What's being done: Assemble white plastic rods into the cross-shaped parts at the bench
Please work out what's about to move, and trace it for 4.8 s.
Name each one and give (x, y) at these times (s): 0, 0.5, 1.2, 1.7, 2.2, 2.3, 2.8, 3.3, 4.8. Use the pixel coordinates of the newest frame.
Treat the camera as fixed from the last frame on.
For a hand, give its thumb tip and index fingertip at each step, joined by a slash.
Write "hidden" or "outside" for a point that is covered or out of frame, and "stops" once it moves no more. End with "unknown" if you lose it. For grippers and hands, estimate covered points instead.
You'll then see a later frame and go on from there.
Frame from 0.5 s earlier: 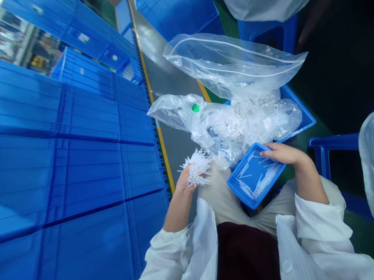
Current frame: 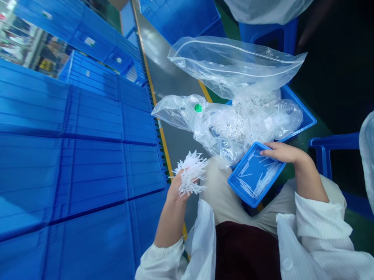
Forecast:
bunch of white plastic rods: hidden hidden (251, 178) (257, 177) (260, 173) (263, 173) (264, 172) (263, 175) (267, 174)
right hand: (259, 153)/(258, 151) (259, 153)/(259, 152) (260, 155)/(259, 153) (260, 150)/(260, 154) (261, 146)/(259, 154) (261, 147)/(259, 155) (259, 148)/(260, 157) stops

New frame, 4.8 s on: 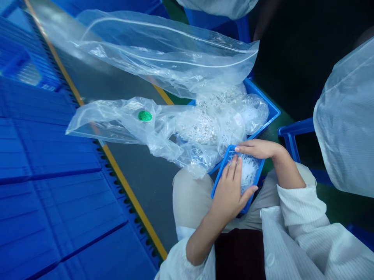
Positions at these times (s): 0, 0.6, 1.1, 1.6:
bunch of white plastic rods: (245, 172) (244, 174) (242, 180) (240, 178)
left hand: (254, 184)/(242, 158) (237, 181)/(233, 157) (226, 178)/(228, 157) (228, 178)/(226, 157)

